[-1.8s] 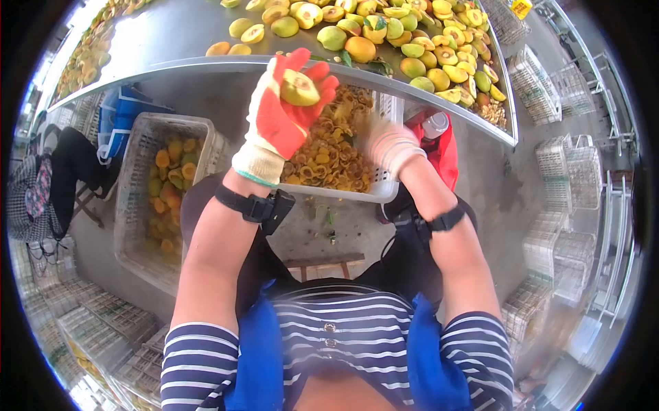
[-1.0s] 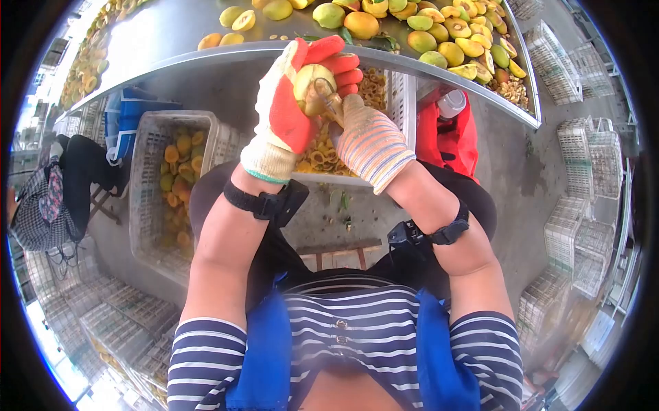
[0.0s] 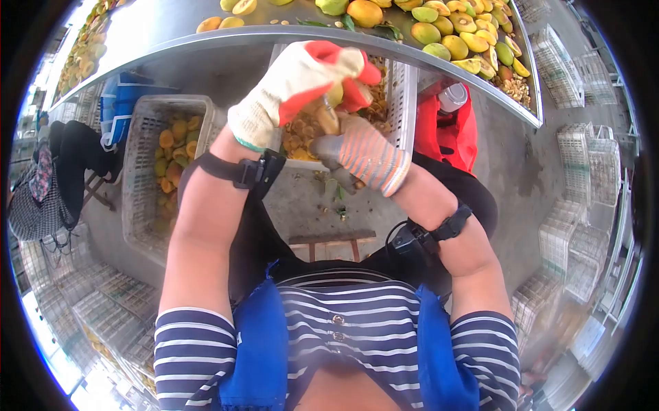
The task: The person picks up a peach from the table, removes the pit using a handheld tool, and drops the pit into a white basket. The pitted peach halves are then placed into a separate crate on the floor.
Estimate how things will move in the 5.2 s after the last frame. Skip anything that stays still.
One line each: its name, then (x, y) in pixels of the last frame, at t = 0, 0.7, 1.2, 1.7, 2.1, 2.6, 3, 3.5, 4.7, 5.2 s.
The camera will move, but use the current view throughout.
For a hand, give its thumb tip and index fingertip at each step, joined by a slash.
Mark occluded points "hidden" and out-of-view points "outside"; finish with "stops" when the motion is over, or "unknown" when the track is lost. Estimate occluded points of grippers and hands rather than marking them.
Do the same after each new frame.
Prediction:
wooden-handled pitting tool: (326, 116) (331, 109) (321, 108) (379, 112) outside (361, 21) (344, 45) (367, 29) (312, 63) (306, 77)
yellow-green peach half: (334, 94) (337, 83) (332, 79) (245, 76) hidden hidden hidden hidden hidden hidden
large orange peach half: (364, 12) (364, 12) (364, 12) (364, 12) (354, 7) (329, 14) (321, 58) (340, 51) (296, 35) (284, 55)
left hand: (362, 66)/(366, 79) (339, 37)/(360, 44) (317, 27)/(358, 35) (221, 26)/(255, 25) (188, 60)/(189, 48) (211, 32)/(238, 16) (288, 35)/(316, 28) (332, 43)/(347, 14) (276, 25)/(290, 7) (255, 19)/(299, 16)
right hand: (314, 156)/(308, 147) (314, 138)/(316, 147) (308, 147)/(308, 147) (391, 125)/(394, 118) (358, 16)/outside (311, 7)/outside (314, 70)/(333, 47) (338, 55)/(350, 30) (310, 96)/(317, 76) (312, 115)/(311, 103)

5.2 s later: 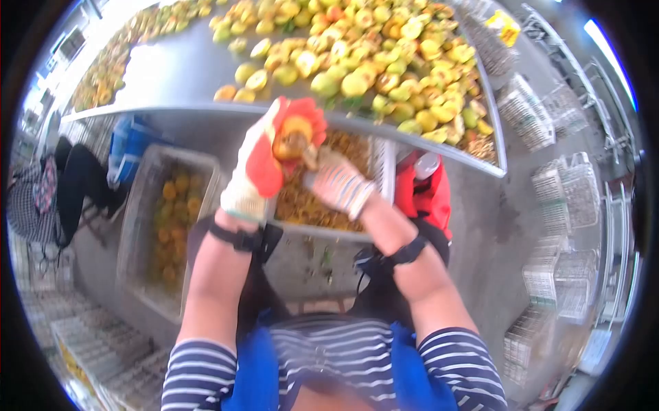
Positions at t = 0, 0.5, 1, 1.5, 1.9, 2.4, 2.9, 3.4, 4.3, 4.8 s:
wooden-handled pitting tool: (307, 153) (307, 152) (308, 162) (312, 163) (316, 164) (310, 171) (303, 173) (307, 168) (335, 190) (348, 207)
large orange peach half: (295, 136) (302, 143) (307, 154) (310, 152) (312, 151) (313, 155) (309, 158) (308, 150) (287, 146) hidden
left hand: (279, 106)/(308, 106) (288, 111)/(316, 118) (306, 125)/(316, 137) (325, 142)/(313, 155) (303, 115)/(323, 111) (318, 119)/(334, 128) (314, 122)/(333, 133) (304, 112)/(331, 114) (268, 105)/(299, 107) (130, 221)/(136, 223)
right hand: (310, 185)/(310, 175) (326, 165)/(328, 156) (323, 178)/(321, 170) (324, 194)/(315, 182) (304, 184)/(304, 175) (300, 188)/(299, 174) (293, 194)/(288, 185) (298, 199)/(289, 193) (332, 208)/(338, 194) (353, 225)/(343, 215)

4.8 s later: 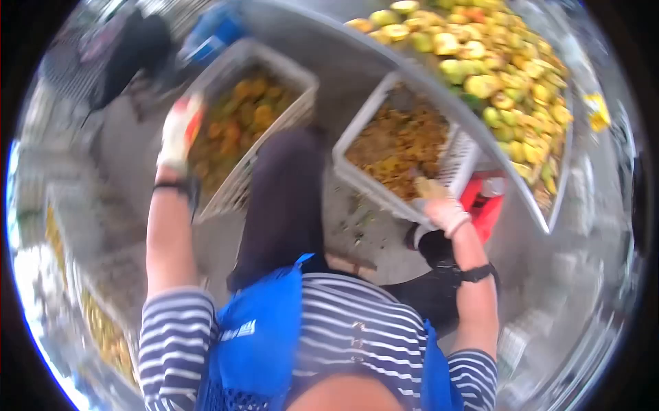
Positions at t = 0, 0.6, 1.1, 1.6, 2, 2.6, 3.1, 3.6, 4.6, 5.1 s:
wooden-handled pitting tool: (423, 186) (538, 89) (522, 48) (519, 26) (507, 24) (482, 22) outside outside (500, 53) (469, 117)
green-skinned orange peach half: hidden hidden hidden hidden hidden outside outside outside (435, 29) (450, 119)
yellow peach half: hidden hidden hidden hidden hidden hidden hidden outside (467, 53) hidden
left hand: (197, 98)/(201, 104) (253, 41)/(259, 40) outside outside outside outside/(467, 0) outside outside (441, 5)/(447, 16) (459, 135)/(491, 103)
right hand: (419, 204)/(415, 191) (521, 97)/(533, 90) (516, 54)/(526, 54) (511, 32)/(512, 26) (493, 26)/(499, 23) (482, 36)/(482, 24) (452, 7)/outside outside (480, 59)/(484, 49) (444, 130)/(470, 101)

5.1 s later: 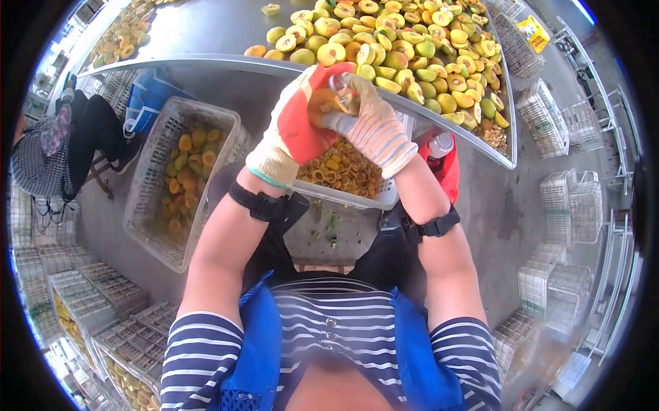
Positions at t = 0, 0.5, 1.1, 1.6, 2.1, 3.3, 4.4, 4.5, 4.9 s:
wooden-handled pitting tool: (346, 95) (337, 97) (335, 108) (343, 113) (350, 118) (383, 68) (331, 111) (334, 111) (333, 127)
green-skinned orange peach half: (323, 106) (329, 84) (330, 89) (347, 91) (344, 86) hidden hidden hidden hidden
yellow-orange peach half: hidden hidden hidden hidden hidden (395, 59) (321, 97) (324, 98) (325, 122)
left hand: (342, 115)/(355, 72) (329, 55)/(344, 55) (338, 66)/(338, 55) (354, 65)/(366, 65) (339, 53)/(369, 63) (330, 54)/(346, 58) (326, 63)/(346, 68) (328, 60)/(350, 69) (353, 93)/(353, 104)
right hand: (324, 118)/(344, 79) (335, 113)/(344, 97) (329, 125)/(340, 115) (334, 142)/(325, 131) (342, 149)/(336, 140) (373, 84)/(386, 65) (332, 128)/(342, 115) (335, 129)/(345, 116) (335, 136)/(342, 124)

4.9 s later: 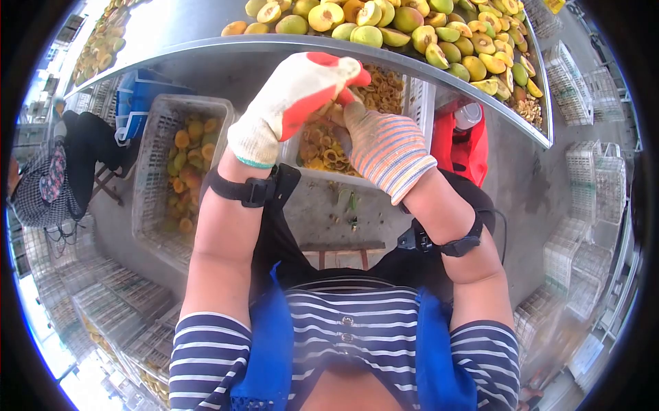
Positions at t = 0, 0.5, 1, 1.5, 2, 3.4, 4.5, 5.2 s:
wooden-handled pitting tool: (336, 113) (339, 110) (344, 110) (353, 107) (397, 39) (344, 90) (347, 134) (367, 133)
yellow-orange peach half: (323, 108) (336, 88) (344, 85) (329, 71) hidden hidden hidden hidden
small orange peach half: hidden hidden hidden hidden hidden (322, 79) (330, 106) (371, 109)
left hand: (356, 65)/(359, 79) (354, 35)/(375, 61) (338, 27)/(378, 41) (325, 6)/(353, 18) (144, 74)/(140, 69) (302, 33)/(342, 44) (353, 54)/(389, 79) (405, 78)/(410, 102)
right hand: (338, 125)/(347, 107) (333, 146)/(329, 135) (333, 136)/(332, 139) (338, 135)/(333, 121) (380, 62)/(405, 47) (369, 102)/(371, 93) (339, 173)/(342, 169) (350, 157)/(364, 170)

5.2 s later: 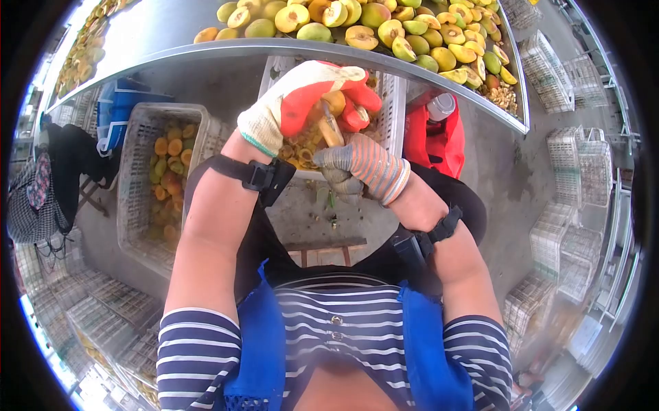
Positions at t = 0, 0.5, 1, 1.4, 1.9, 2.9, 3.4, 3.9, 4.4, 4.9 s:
wooden-handled pitting tool: (329, 127) (331, 143) (327, 127) (373, 117) (350, 15) (322, 83) (316, 114) (319, 114) (313, 119) (309, 125)
small orange peach half: (332, 104) (337, 123) (323, 92) (241, 88) hidden hidden hidden hidden hidden hidden
golden peach half: (361, 38) (361, 38) (361, 38) (361, 38) (350, 33) (271, 84) (295, 95) (313, 89) (311, 94) (313, 95)
left hand: (363, 71)/(371, 94) (367, 115)/(367, 124) (318, 48)/(353, 65) (214, 45)/(262, 41) (158, 55)/(169, 44) (291, 82)/(293, 37) (316, 58)/(341, 68) (309, 45)/(339, 54) (319, 52)/(343, 71) (317, 54)/(339, 72)
right hand: (314, 152)/(329, 164) (321, 166)/(320, 169) (323, 153)/(325, 157) (359, 135)/(367, 117) (348, 37)/(348, 15) (313, 108)/(334, 87) (317, 143)/(331, 126) (310, 147)/(318, 130) (308, 161)/(310, 153) (306, 157)/(302, 139)

